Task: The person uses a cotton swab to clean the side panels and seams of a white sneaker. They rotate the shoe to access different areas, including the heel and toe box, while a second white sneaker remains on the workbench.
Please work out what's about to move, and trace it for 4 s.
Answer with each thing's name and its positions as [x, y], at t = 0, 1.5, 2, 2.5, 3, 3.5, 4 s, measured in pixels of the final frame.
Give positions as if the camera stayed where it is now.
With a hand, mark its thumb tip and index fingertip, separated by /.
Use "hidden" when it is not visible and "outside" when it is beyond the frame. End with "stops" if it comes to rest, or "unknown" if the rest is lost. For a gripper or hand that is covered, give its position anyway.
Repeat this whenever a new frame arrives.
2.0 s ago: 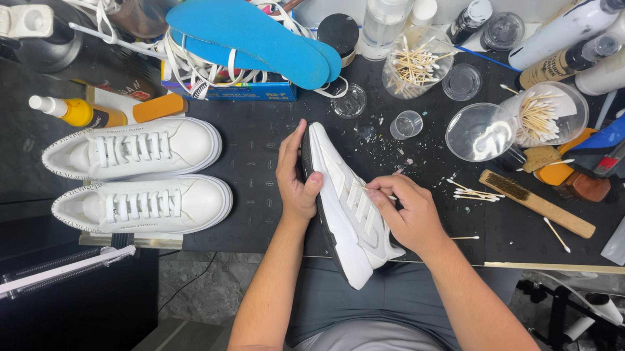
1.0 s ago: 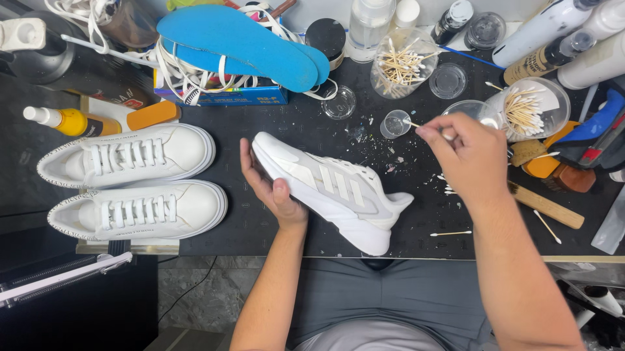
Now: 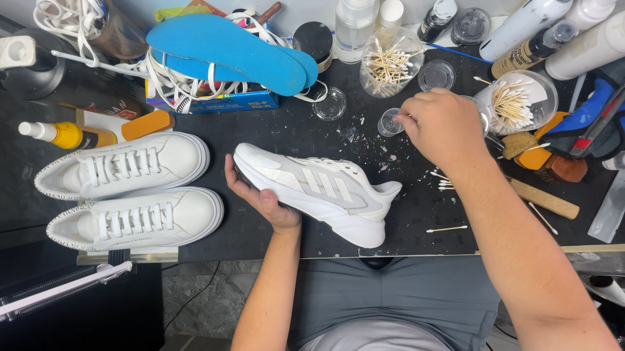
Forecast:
wooden cotton swab: [403, 118] [363, 183] [363, 192] [362, 192] [368, 186] stops
right hand: [398, 120]/[406, 118] [372, 186]/[369, 178] [373, 190]/[369, 180] [373, 189]/[369, 180] [376, 184]/[373, 177] [376, 179]/[373, 171] [380, 185]/[377, 177]

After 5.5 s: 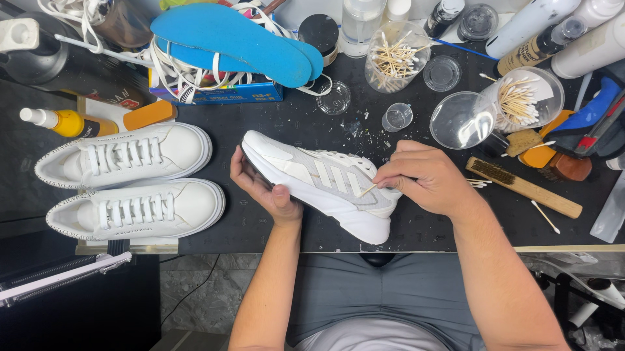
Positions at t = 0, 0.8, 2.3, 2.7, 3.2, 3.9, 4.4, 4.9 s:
wooden cotton swab: [373, 186] [375, 186] [368, 172] [366, 167] [373, 190] [416, 118] [411, 119] [384, 154]
left hand: [282, 188]/[238, 150] [282, 188]/[239, 150] [282, 188]/[239, 149] [283, 188]/[239, 148] [284, 186]/[239, 147] [283, 189]/[248, 134] stops
right hand: [381, 185]/[377, 178] [383, 184]/[379, 178] [374, 167]/[374, 162] [376, 165]/[374, 159] [380, 188]/[379, 180] [407, 118]/[419, 118] [407, 122]/[414, 120] [396, 155]/[396, 145]

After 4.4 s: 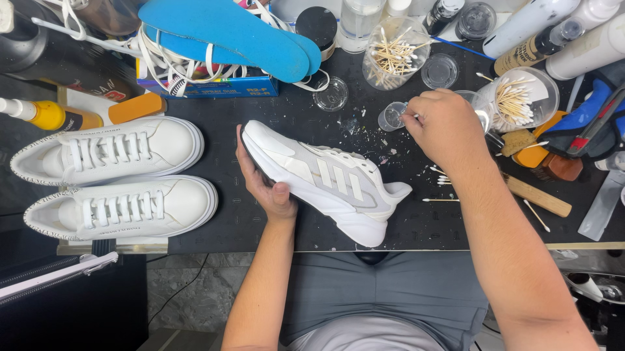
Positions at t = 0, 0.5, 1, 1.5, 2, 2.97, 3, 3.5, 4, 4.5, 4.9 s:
wooden cotton swab: [409, 116] [385, 151] [354, 163] [353, 167] [359, 175] [360, 173] [360, 173] [358, 163] [363, 173] [354, 169] [354, 165]
right hand: [405, 119]/[412, 117] [397, 153]/[397, 142] [365, 158]/[362, 152] [364, 161]/[358, 157] [368, 172]/[363, 166] [374, 180]/[366, 170] [373, 178]/[366, 169] [369, 168]/[368, 159] [378, 178]/[371, 170] [367, 172]/[361, 163] [368, 171]/[361, 163]

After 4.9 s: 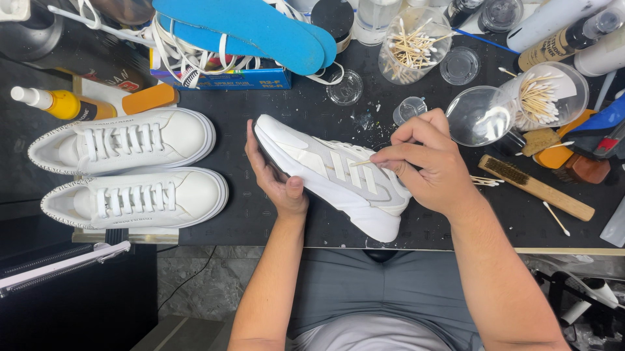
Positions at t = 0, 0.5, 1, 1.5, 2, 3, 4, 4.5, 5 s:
wooden cotton swab: [368, 163] [369, 178] [369, 180] [371, 173] [371, 174] [366, 166] [373, 182] [376, 169] [377, 173]
right hand: [382, 169]/[375, 161] [386, 179]/[376, 172] [383, 179]/[374, 172] [387, 172]/[377, 167] [384, 179]/[377, 171] [375, 163]/[374, 155] [386, 183]/[380, 174] [389, 175]/[386, 165] [389, 174]/[385, 165]

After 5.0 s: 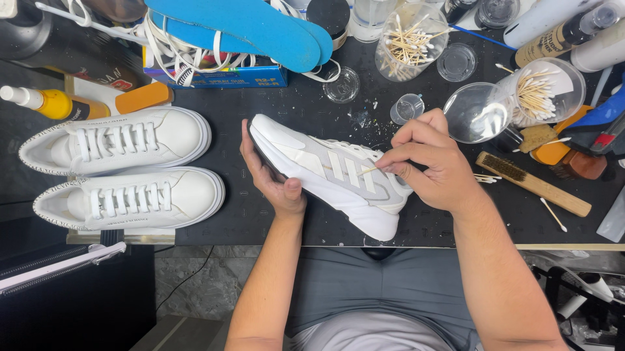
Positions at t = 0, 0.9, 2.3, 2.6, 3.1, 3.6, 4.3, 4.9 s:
white and grey striped sneaker: [331, 176] [330, 176] [330, 186] [328, 183] [350, 176] [401, 176] [371, 183] [372, 182]
wooden cotton swab: [373, 170] [368, 163] [439, 60] [442, 48] hidden hidden hidden hidden
wooden cotton swab: hidden hidden hidden hidden hidden hidden [598, 92] [466, 158]
left hand: [296, 184]/[247, 124] [295, 184]/[247, 124] [285, 192]/[251, 123] [283, 192]/[248, 124] [305, 170]/[275, 111] [364, 157]/[333, 86] [342, 168]/[301, 105] [340, 170]/[297, 111]
right hand: [385, 170]/[381, 161] [380, 167]/[376, 159] [435, 66]/[440, 61] [440, 52]/[445, 51] [577, 89]/[588, 68] [612, 123]/[608, 109] [606, 93]/[610, 94] [477, 167]/[481, 160]

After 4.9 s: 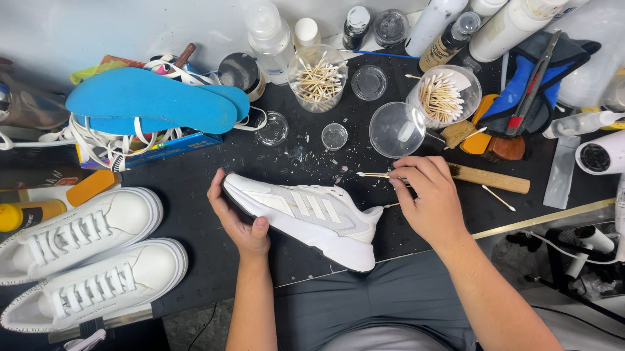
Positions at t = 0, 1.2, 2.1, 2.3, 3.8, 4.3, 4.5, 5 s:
wooden cotton swab: [381, 175] [343, 137] [303, 190] [303, 188] [303, 190] [315, 198] [314, 208] [312, 208]
right hand: [393, 181]/[394, 174] [353, 140]/[352, 136] [314, 186]/[308, 182] [314, 183]/[307, 180] [311, 190]/[307, 184] [326, 200]/[319, 194] [330, 207]/[320, 202] [326, 210]/[317, 203]

